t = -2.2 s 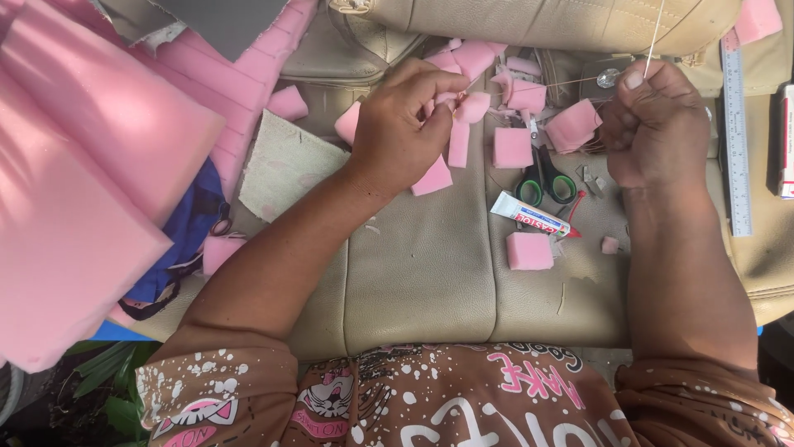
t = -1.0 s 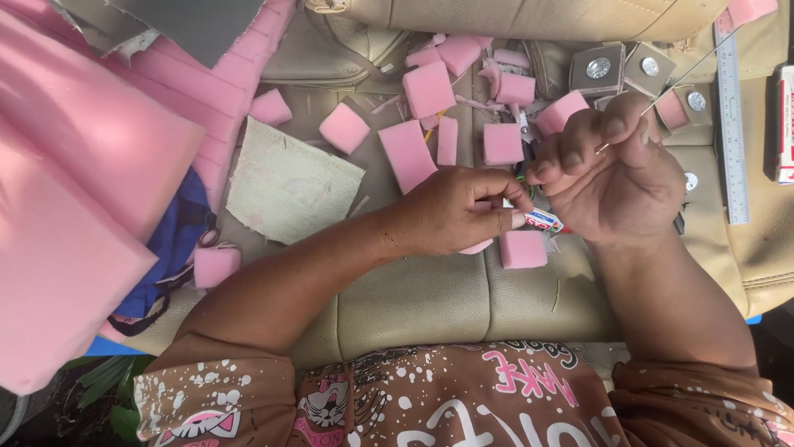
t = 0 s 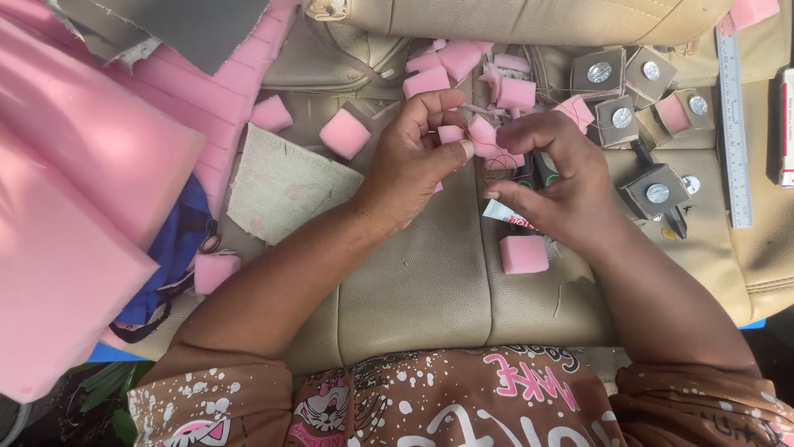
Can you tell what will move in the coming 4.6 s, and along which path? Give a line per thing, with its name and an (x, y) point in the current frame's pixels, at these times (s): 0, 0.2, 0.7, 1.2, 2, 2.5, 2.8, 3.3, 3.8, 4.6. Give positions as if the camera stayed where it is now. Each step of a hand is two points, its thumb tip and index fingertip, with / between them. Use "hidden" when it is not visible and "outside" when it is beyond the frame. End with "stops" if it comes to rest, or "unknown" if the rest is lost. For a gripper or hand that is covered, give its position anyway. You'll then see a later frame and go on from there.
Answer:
pink foam piece cinched in the middle: (466, 134) (480, 147) (451, 110) (465, 110) (475, 155) (470, 142) (455, 158) (444, 110) (461, 126) (497, 136)
thin brown thread: (502, 155) (503, 152) (481, 154) (519, 113) (506, 135) (521, 127) (526, 129) (492, 120) (490, 139) (499, 148)
left hand: (470, 149)/(460, 102) (479, 156)/(470, 89) (436, 120)/(440, 66) (455, 122)/(444, 70) (461, 152)/(492, 110) (437, 147)/(487, 107) (440, 155)/(473, 105) (430, 101)/(429, 66) (453, 128)/(450, 96) (484, 147)/(494, 140)
right hand: (490, 192)/(512, 151) (517, 144)/(523, 150) (506, 179)/(503, 190) (562, 133)/(552, 108) (534, 126)/(524, 129) (575, 110)/(571, 116) (570, 94)/(566, 108) (533, 176)/(523, 132) (500, 163)/(495, 169) (507, 144)/(499, 130)

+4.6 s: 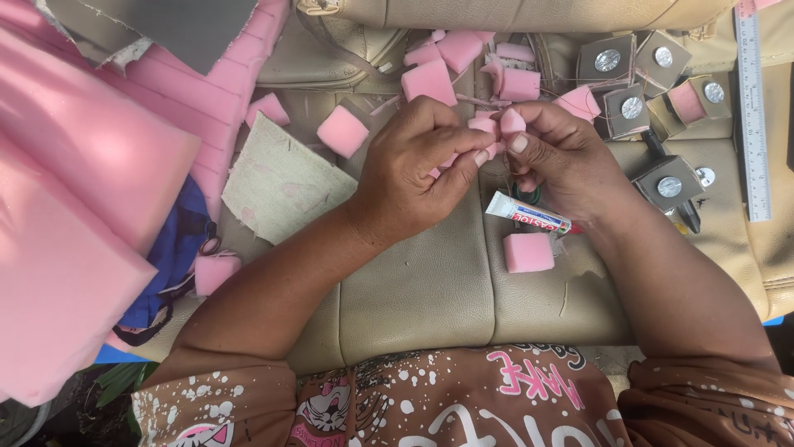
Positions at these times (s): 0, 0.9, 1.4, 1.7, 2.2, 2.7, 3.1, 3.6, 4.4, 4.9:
pink foam piece cinched in the middle: (496, 130) (513, 138) (510, 138) (495, 134) (477, 151) (481, 152) (445, 96) (465, 147) (468, 115) (451, 104)
thin brown thread: (499, 143) (503, 160) (512, 179) (499, 148) (502, 130) (512, 136) (466, 156) (510, 111) (486, 139) (470, 157)
left hand: (482, 144)/(493, 136) (485, 180)/(491, 188) (493, 187)/(496, 185) (482, 154)/(484, 131) (458, 147)/(462, 151) (463, 157)/(471, 144) (440, 107)/(431, 102) (452, 150)/(455, 139) (461, 129)/(452, 125) (442, 119)/(435, 114)
right hand: (508, 138)/(499, 123) (526, 123)/(510, 126) (524, 119)/(516, 122) (506, 136)/(502, 109) (537, 128)/(537, 132) (538, 129)/(531, 125) (498, 193)/(478, 195) (566, 99)/(551, 89) (504, 142)/(493, 147) (502, 199)/(496, 199)

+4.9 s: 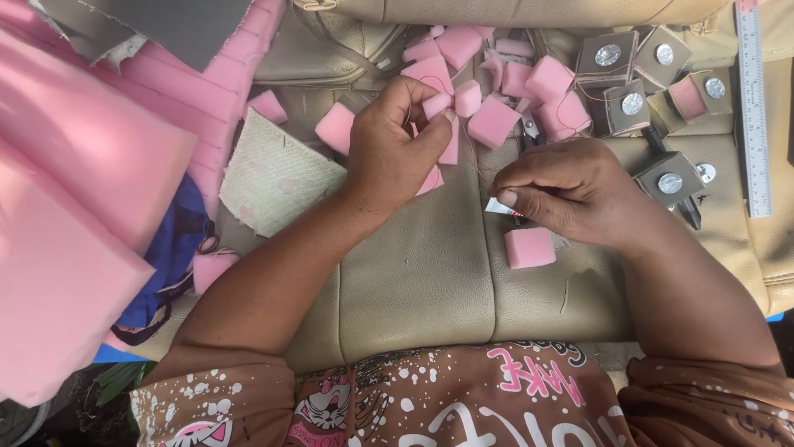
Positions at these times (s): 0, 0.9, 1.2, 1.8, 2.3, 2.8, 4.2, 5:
pink foam piece cinched in the middle: (453, 102) (481, 121) (483, 150) (490, 163) (480, 123) (498, 163) (540, 356) (540, 356)
thin brown thread: (471, 155) (482, 128) (499, 133) (541, 116) (479, 131) (537, 112) (600, 78) (568, 121)
left hand: (444, 117)/(437, 112) (470, 130)/(463, 133) (467, 154)/(468, 145) (471, 169)/(482, 159) (470, 132)/(465, 132) (472, 165)/(486, 158) (528, 308)/(573, 258) (521, 243)/(544, 223)
right hand: (504, 197)/(497, 197) (493, 166)/(487, 112) (514, 136)/(514, 136) (573, 76)/(578, 91) (494, 168)/(494, 114) (572, 75)/(571, 99) (667, 42)/(663, 42) (626, 59)/(605, 63)

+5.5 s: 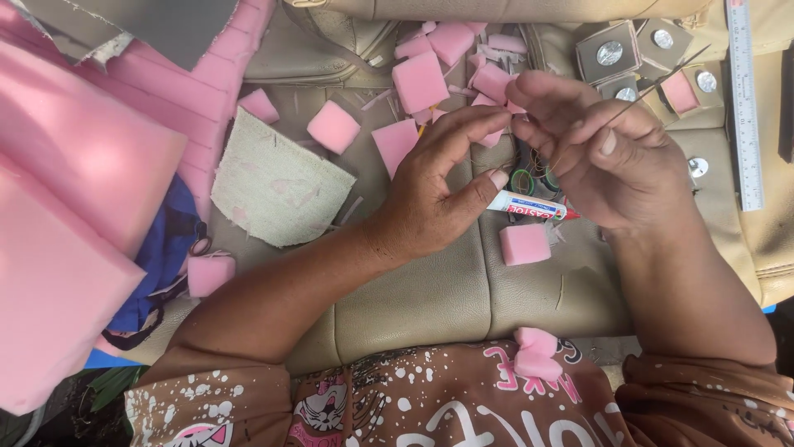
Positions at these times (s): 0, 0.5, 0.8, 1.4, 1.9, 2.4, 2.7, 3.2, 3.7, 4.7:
long metal needle: (658, 82) (543, 118) (598, 47) (623, 40) (696, 21) (700, 29) (703, 35) hidden hidden (510, 129)
thin brown thread: (533, 143) (515, 162) (519, 149) (527, 159) (535, 99) (549, 107) (547, 170) (576, 111) (523, 75) (493, 149)
left hand: (498, 174)/(507, 116) (509, 183)/(506, 175) (496, 174)/(504, 159) (491, 172)/(508, 123) (437, 124)/(460, 106) (388, 130)/(396, 122) (522, 204)/(522, 99) (473, 146)/(470, 171) (278, 15)/(299, 26) (469, 150)/(462, 159)
right hand: (597, 146)/(575, 136) (532, 152)/(514, 143) (558, 106)/(550, 93) (595, 95)/(582, 96) (682, 26)/(679, 27) outside/(753, 17) (646, 92)/(637, 84) outside outside (511, 159)/(500, 172)

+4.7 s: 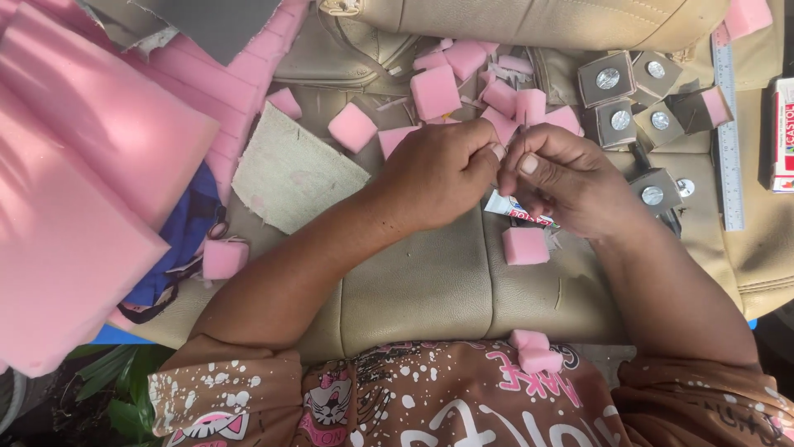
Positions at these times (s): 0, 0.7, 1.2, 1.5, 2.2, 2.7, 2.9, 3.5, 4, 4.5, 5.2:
thin brown thread: (506, 151) (536, 22) (657, 75) (599, 142) (507, 64) (384, 70) (414, 99) (464, 150) (407, 71) (444, 79) (491, 90)
left hand: (484, 151)/(476, 160) (121, 5)/(159, 26) (231, 153)/(227, 140) (570, 162)/(581, 87) outside/(469, 6) outside outside outside/(438, 33) outside unknown
right hand: (522, 161)/(511, 174) (741, 28)/(737, 39) (738, 40)/(734, 49) (629, 129)/(612, 129) (559, 108)/(533, 109) (648, 118)/(624, 120) (634, 116)/(627, 97) (442, 158)/(434, 150) (577, 148)/(568, 146) (609, 180)/(603, 145) (713, 116)/(689, 116)

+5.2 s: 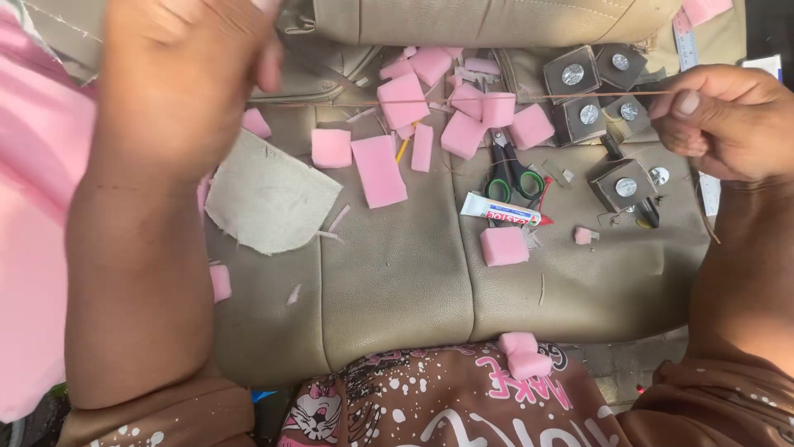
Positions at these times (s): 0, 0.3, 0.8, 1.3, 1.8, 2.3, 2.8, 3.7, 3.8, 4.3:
long metal needle: hidden (337, 66) hidden hidden hidden hidden hidden hidden hidden (240, 165)
thin brown thread: (453, 99) (489, 113) (498, 123) (484, 96) (505, 139) (486, 119) (494, 136) (558, 87) (555, 71) (626, 26)
left hand: (248, 60)/(272, 60) (379, 142)/(358, 68) (467, 134)/(469, 122) (327, 118)/(326, 133) (487, 147)/(521, 84) (463, 133)/(452, 152) (469, 152)/(457, 168) (444, 144)/(431, 167) (403, 115)/(407, 144) (97, 15)/(131, 82)
right hand: (678, 107)/(655, 108) (633, 110)/(623, 117) (526, 124)/(524, 141) (632, 81)/(621, 84) (519, 146)/(512, 150) (618, 81)/(612, 77) (521, 120)/(518, 126) (686, 38)/(675, 46) (728, 37)/(719, 49) (761, 58)/(746, 66)

